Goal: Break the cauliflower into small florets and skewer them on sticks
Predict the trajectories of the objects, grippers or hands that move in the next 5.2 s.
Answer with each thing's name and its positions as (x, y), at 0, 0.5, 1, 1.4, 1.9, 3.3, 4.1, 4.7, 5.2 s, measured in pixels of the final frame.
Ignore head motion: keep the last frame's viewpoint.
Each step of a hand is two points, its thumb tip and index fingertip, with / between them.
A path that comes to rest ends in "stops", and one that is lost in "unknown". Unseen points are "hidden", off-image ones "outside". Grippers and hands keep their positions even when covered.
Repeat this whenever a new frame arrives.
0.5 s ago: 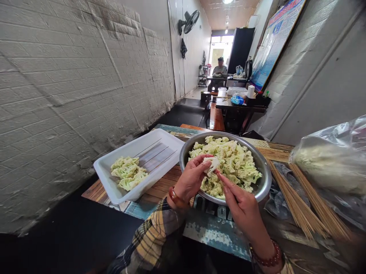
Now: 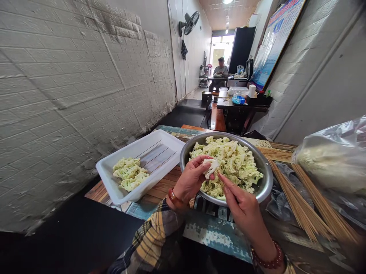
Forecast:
broad white cauliflower floret: (212, 166) (210, 167) (211, 167) (213, 168) (214, 170) (217, 172) (217, 174) (218, 174) (213, 169)
left hand: (212, 164)/(213, 160) (211, 164)/(212, 160) (213, 166)/(211, 161) (217, 167)/(214, 164) (215, 166)/(215, 161) (222, 172)/(220, 174) (219, 170)/(215, 170) (224, 172)/(222, 173) (215, 163)/(213, 168)
right hand: (226, 190)/(218, 175) (224, 191)/(216, 175) (224, 190)/(217, 181) (225, 187)/(219, 188) stops

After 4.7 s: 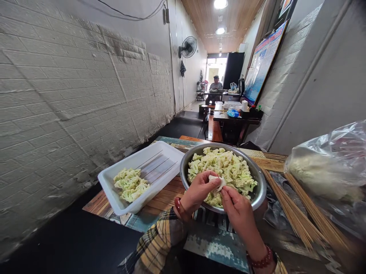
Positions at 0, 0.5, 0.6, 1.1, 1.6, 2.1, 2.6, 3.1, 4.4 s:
thin bamboo skewer: (222, 191) (219, 192) (219, 191) (224, 192) (240, 190) (237, 190) (236, 189) (229, 192) (224, 191)
broad white cauliflower floret: (217, 182) (213, 177) (213, 177) (219, 185) (236, 181) (231, 181) (230, 182) (224, 184) (218, 186)
left hand: (222, 180)/(221, 181) (215, 172)/(213, 176) (216, 173)/(213, 176) (222, 177)/(221, 180) (209, 178)/(211, 178) (213, 184)/(216, 188) (212, 167)/(210, 162) (213, 169)/(214, 165) (212, 168)/(212, 167)
right hand: (223, 192)/(218, 192) (222, 193)/(218, 194) (222, 193)/(218, 195) (226, 192)/(223, 195) (241, 188)/(237, 189) (239, 190)/(233, 190) (237, 190)/(231, 191) (231, 191)/(226, 193) (224, 193)/(221, 195)

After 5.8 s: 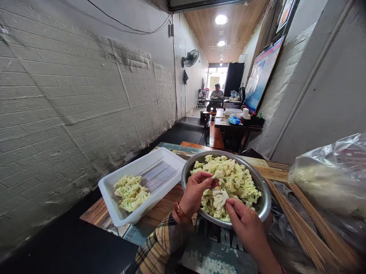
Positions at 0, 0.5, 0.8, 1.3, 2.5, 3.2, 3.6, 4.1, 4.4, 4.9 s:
thin bamboo skewer: (226, 202) (227, 202) (227, 202) (227, 203) (229, 204) (226, 204) (225, 202) (226, 199) (232, 200) (246, 193)
broad white cauliflower floret: (220, 198) (221, 197) (221, 197) (221, 198) (224, 200) (221, 199) (221, 195) (222, 194) (227, 192) (242, 185)
small pale cauliflower floret: (216, 178) (215, 179) (216, 178) (216, 182) (220, 187) (221, 186) (221, 183) (223, 185) (226, 185) (241, 178)
left hand: (214, 178)/(212, 178) (214, 177)/(214, 176) (215, 177)/(215, 188) (215, 179)/(217, 188) (221, 186)/(216, 198) (222, 186)/(219, 194) (220, 183)/(216, 192) (221, 184)/(220, 191) (205, 170)/(207, 171) (206, 170)/(207, 170)
right hand: (227, 204)/(224, 207) (229, 205)/(224, 207) (229, 205)/(225, 207) (229, 206)/(226, 209) (231, 206)/(228, 210) (226, 207)/(224, 207) (227, 204)/(223, 206) (228, 203)/(224, 202) (234, 202)/(230, 199) (247, 192)/(243, 197)

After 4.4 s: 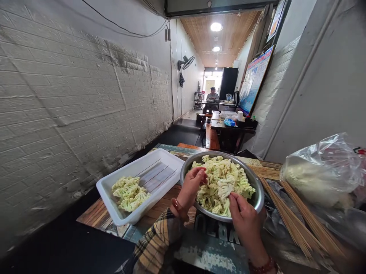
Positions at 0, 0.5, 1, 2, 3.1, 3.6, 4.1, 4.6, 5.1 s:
thin bamboo skewer: (230, 196) (243, 189) (246, 191) (250, 192) (224, 196) stops
broad white cauliflower floret: (225, 189) (238, 181) (243, 184) (247, 183) (218, 191) (219, 192) stops
small pale cauliflower floret: (224, 182) (237, 175) (242, 177) (246, 177) (217, 185) (217, 186) stops
left hand: (204, 168)/(206, 169) (205, 169)/(206, 169) (214, 187)/(218, 184) (226, 181)/(231, 182) (211, 173)/(212, 173) (210, 173)/(211, 171) (211, 173)/(213, 174) (211, 173)/(211, 178) (215, 177)/(213, 181)
right hand: (231, 197)/(228, 195) (243, 188)/(240, 192) (246, 190)/(242, 193) (250, 191)/(246, 197) (226, 198)/(221, 200) stops

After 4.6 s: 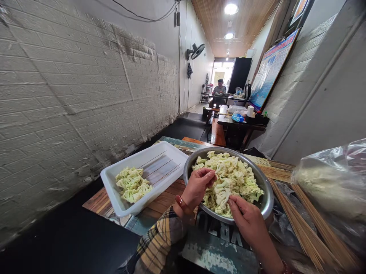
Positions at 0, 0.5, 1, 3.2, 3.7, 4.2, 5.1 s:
thin bamboo skewer: (229, 199) (230, 199) (232, 199) (247, 193) (234, 199) stops
broad white cauliflower floret: (224, 193) (224, 194) (226, 194) (242, 185) (227, 194) stops
small pale cauliflower floret: (222, 186) (223, 187) (225, 187) (241, 179) (226, 187) stops
small green-stemmed cauliflower floret: (218, 176) (221, 178) (224, 181) (240, 173) (226, 182) (223, 183) (223, 182)
long pale green cauliflower floret: hidden hidden hidden (215, 172) (215, 169) stops
left hand: (217, 172)/(216, 177) (220, 176)/(218, 180) (225, 182)/(222, 185) (218, 175)/(217, 176) (216, 168)/(213, 164) (212, 168)/(209, 159) (215, 171)/(211, 162)
right hand: (230, 200)/(225, 204) (232, 200)/(226, 201) (232, 201)/(227, 204) (248, 196)/(240, 193) (236, 200)/(235, 213) (232, 200)/(228, 207) (232, 200)/(227, 201)

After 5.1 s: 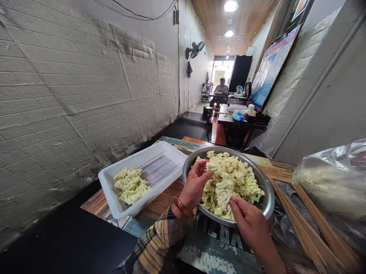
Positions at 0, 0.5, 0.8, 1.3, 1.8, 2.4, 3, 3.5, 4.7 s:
long pale green cauliflower floret: (212, 167) (217, 170) (215, 170) (215, 172) (218, 175) (218, 174) (214, 175) (216, 175) (213, 173)
left hand: (213, 172)/(209, 162) (219, 176)/(215, 167) (214, 170)/(214, 165) (216, 174)/(214, 169) (220, 178)/(219, 173) (219, 176)/(219, 174) (216, 179)/(217, 172) (220, 182)/(216, 173) (219, 179)/(217, 171)
right hand: (231, 202)/(226, 202) (232, 201)/(227, 203) (231, 202)/(227, 203) (231, 203)/(227, 203) (233, 202)/(229, 206) (231, 203)/(227, 204) (233, 209)/(227, 211) stops

